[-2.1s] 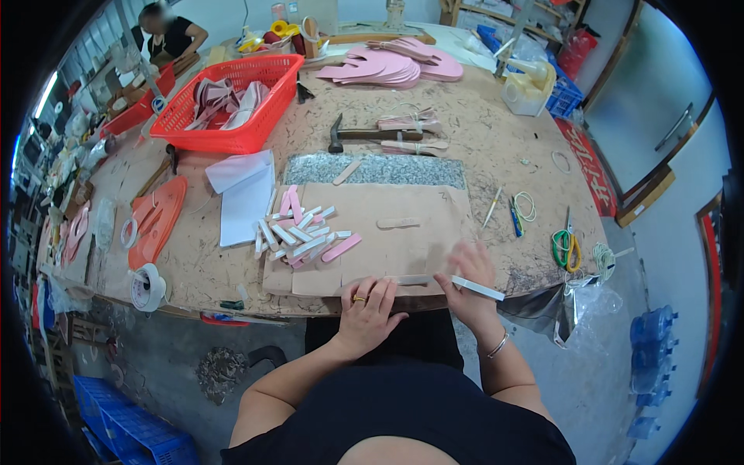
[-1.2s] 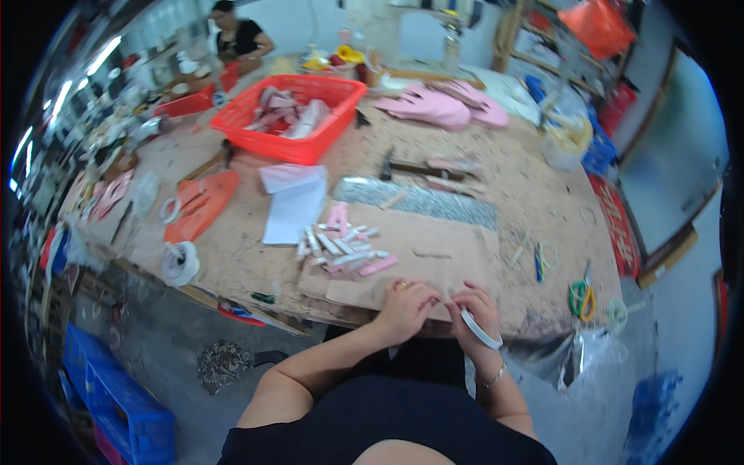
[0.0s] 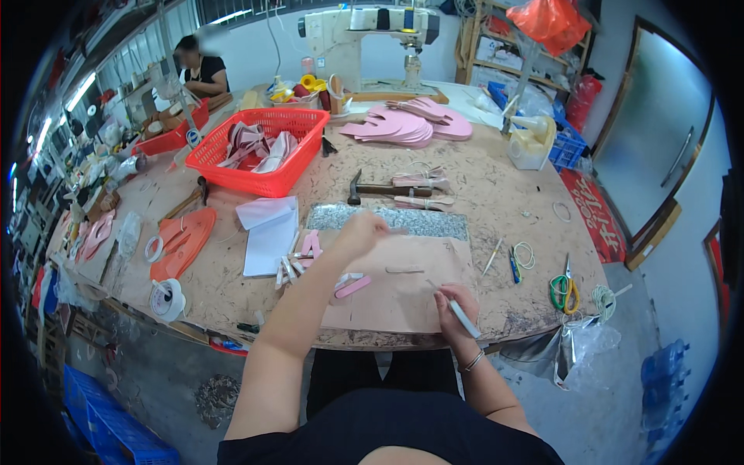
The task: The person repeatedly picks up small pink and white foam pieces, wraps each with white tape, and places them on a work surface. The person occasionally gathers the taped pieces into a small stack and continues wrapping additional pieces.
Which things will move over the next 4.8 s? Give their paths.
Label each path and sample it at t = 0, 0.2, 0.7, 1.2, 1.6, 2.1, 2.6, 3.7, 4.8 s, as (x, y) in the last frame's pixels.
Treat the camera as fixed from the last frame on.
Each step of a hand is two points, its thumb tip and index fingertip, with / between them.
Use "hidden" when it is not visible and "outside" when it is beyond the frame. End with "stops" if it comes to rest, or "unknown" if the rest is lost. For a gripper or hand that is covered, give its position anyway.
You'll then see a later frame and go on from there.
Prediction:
white tape roll: (464, 319) (478, 313) (444, 304) (439, 301) (438, 306) (469, 293) (466, 301) (445, 338) (461, 310)
small pink foam strip: (393, 231) (410, 310) (395, 315) (393, 314) (396, 311) (409, 306) (411, 306) stops
left hand: (382, 239)/(383, 237) (399, 313)/(401, 305) (392, 338)/(392, 328) (391, 338)/(392, 324) (406, 343)/(399, 314) (408, 338)/(398, 313) (409, 340)/(399, 314) (404, 314)/(416, 304) (397, 321)/(409, 312)
right hand: (437, 294)/(442, 290) (447, 292)/(451, 290) (409, 308)/(415, 307) (405, 307)/(412, 305) (406, 309)/(411, 306) (430, 299)/(439, 299) (432, 299)/(440, 298) (415, 326)/(416, 321) (430, 301)/(437, 300)

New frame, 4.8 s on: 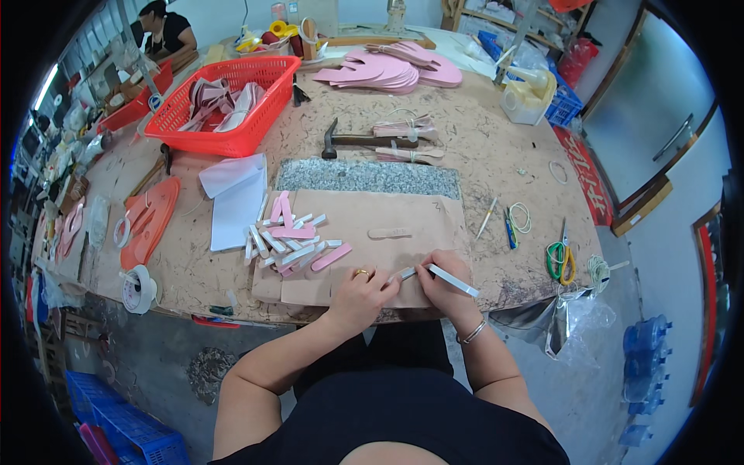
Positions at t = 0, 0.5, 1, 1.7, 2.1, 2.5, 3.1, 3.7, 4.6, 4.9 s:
white tape roll: (453, 280) (456, 289) (458, 340) (444, 295) (455, 278) (507, 254) stops
bunch of pink and white foam strips: (289, 238) (289, 238) (289, 238) (289, 238) (289, 238) (289, 238) (302, 236) (334, 199) (353, 235) (349, 233)
small pink foam strip: (403, 274) (406, 268) (312, 240) hidden hidden hidden hidden hidden hidden hidden
left hand: (382, 291)/(395, 280) (399, 273)/(402, 269) (317, 245)/(320, 237) (457, 344)/(466, 338) (446, 268)/(447, 250) (281, 198)/(292, 183) (295, 228)/(295, 201) (337, 203)/(334, 185) (370, 240)/(361, 213) (365, 238)/(358, 217)
right hand: (418, 267)/(425, 266) (413, 273)/(420, 270) (414, 311)/(420, 306) (413, 295)/(443, 271) (464, 271)/(475, 257) (519, 228)/(531, 221) (340, 260)/(342, 246) (316, 208)/(331, 189) (352, 208)/(344, 198) (377, 189)/(362, 180)

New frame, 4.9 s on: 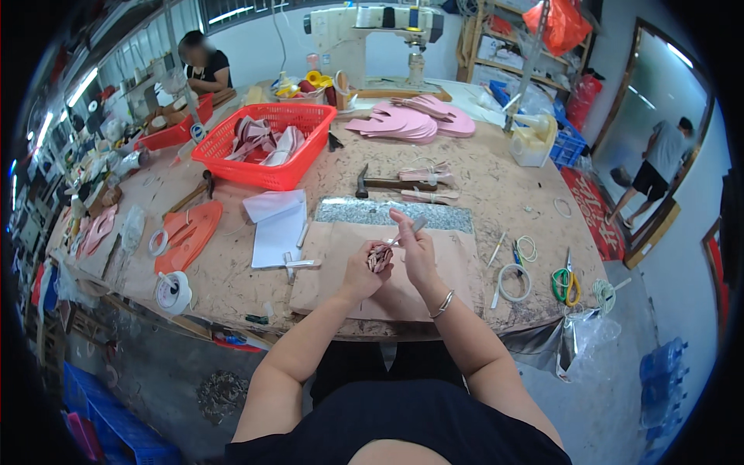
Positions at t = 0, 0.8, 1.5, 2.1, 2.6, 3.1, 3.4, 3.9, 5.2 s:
bunch of pink and white foam strips: (379, 257) (325, 245) (274, 255) (243, 286) (246, 284) (239, 269) (230, 274) (241, 263) (351, 240)
left hand: (391, 266)/(385, 247) (339, 235)/(337, 225) (279, 238)/(286, 235) (261, 270)/(269, 263) (278, 268)/(282, 261) (267, 250)/(271, 245) (251, 253)/(253, 254) (270, 251)/(271, 246) (326, 219)/(337, 215)
right hand: (403, 222)/(390, 216) (394, 243)/(395, 231) (352, 262)/(358, 246) (313, 265)/(312, 261) (315, 230)/(315, 224) (280, 257)/(267, 240) (274, 259)/(270, 238) (288, 248)/(290, 245) (368, 252)/(380, 238)

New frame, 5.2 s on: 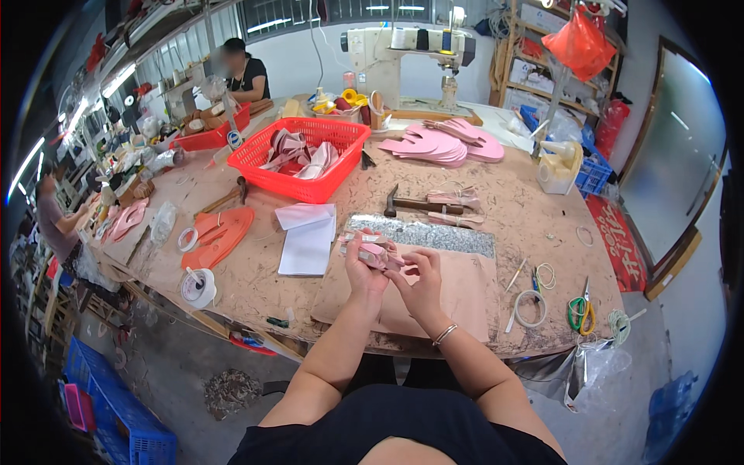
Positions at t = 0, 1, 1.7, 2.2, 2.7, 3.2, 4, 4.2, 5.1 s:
bunch of pink and white foam strips: (375, 255) (362, 257) (380, 254) (387, 258) (394, 262) (398, 267) (398, 265) (393, 268) (372, 254)
left hand: (355, 233)/(365, 231) (340, 245)/(351, 236) (393, 256)/(385, 240) (402, 259)/(391, 238) (371, 256)/(380, 243) (412, 291)/(387, 241) (412, 288)/(402, 250) (407, 277)/(399, 255) (374, 245)/(375, 238)
right hand: (392, 268)/(404, 256) (392, 287)/(397, 271) (391, 258)/(404, 235) (409, 246)/(393, 234) (381, 262)/(392, 244) (392, 260)/(391, 243) (380, 289)/(398, 233) (376, 286)/(394, 235) (385, 278)/(392, 265)

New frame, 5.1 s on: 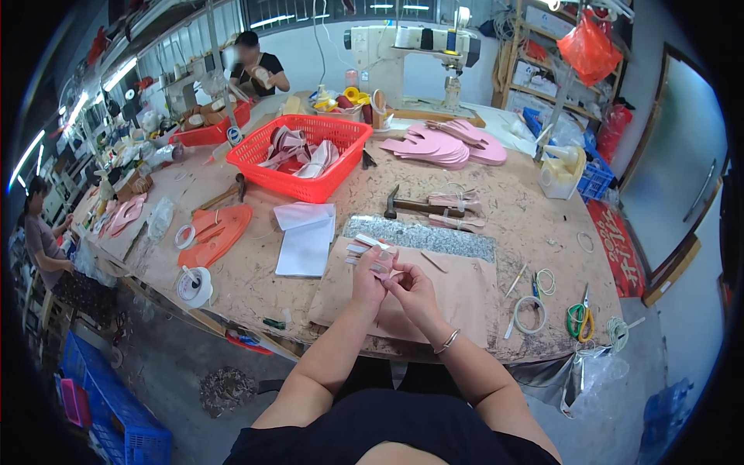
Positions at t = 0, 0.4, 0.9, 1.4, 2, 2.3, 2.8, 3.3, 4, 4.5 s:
white tape roll: (529, 315) (529, 315) (529, 315) (529, 315) (529, 315) (529, 315) (529, 315) (529, 315) (542, 298) (503, 295)
bunch of pink and white foam strips: (372, 256) (383, 265) (394, 273) (400, 284) (413, 279) (374, 261) (388, 295) (391, 268) (372, 254) (366, 254)
small pink foam strip: (434, 262) (434, 262) (434, 262) (434, 262) (434, 262) (434, 262) (434, 262) (434, 262) (434, 262) (435, 295)
thin rubber band: hidden hidden hidden hidden (431, 252) (417, 268) (391, 295) (386, 265) (372, 251) (368, 252)
left hand: (374, 247)/(375, 240) (385, 263)/(388, 253) (397, 266)/(394, 252) (405, 282)/(403, 264) (418, 291)/(419, 270) (392, 272)/(389, 250) (408, 303)/(415, 288) (388, 271)/(390, 254) (374, 252)/(367, 245) (422, 298)/(429, 287)
right hand: (385, 281)/(391, 268) (419, 275)/(418, 265) (489, 278)/(488, 273) (547, 267)/(550, 271) (426, 256)/(422, 253) (471, 296)/(470, 281) (392, 314)/(382, 294) (441, 284)/(440, 265) (532, 300)/(535, 301) (481, 302)/(490, 295)

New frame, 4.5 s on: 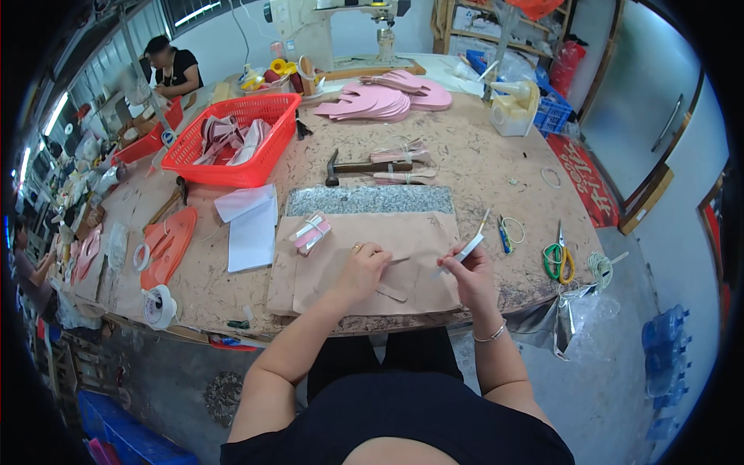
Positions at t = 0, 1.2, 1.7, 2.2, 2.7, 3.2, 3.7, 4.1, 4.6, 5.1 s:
white tape roll: (467, 250) (426, 251) (425, 249) (437, 238) (435, 241) (426, 239) (431, 241) (481, 234) (427, 262) (423, 266)
small pink foam strip: (395, 259) (379, 263) (381, 262) (386, 257) (394, 254) (391, 249) (397, 257) (391, 273) (382, 277) (382, 274)
left hand: (383, 264)/(388, 251) (374, 279)/(374, 272) (379, 280)/(379, 274) (383, 278)/(385, 265) (383, 271)/(388, 256) (380, 262)/(391, 244) (377, 264)/(392, 251) (384, 283)/(379, 270) (385, 313)/(378, 291) (392, 311)/(381, 280)
right hand: (446, 260)/(454, 251) (394, 251)/(401, 252) (394, 251)/(403, 251) (406, 243)/(414, 242) (404, 243)/(413, 242) (396, 250)/(400, 246) (404, 245)/(403, 242) (443, 230)/(453, 224) (391, 262)/(403, 255) (392, 262)/(402, 258)

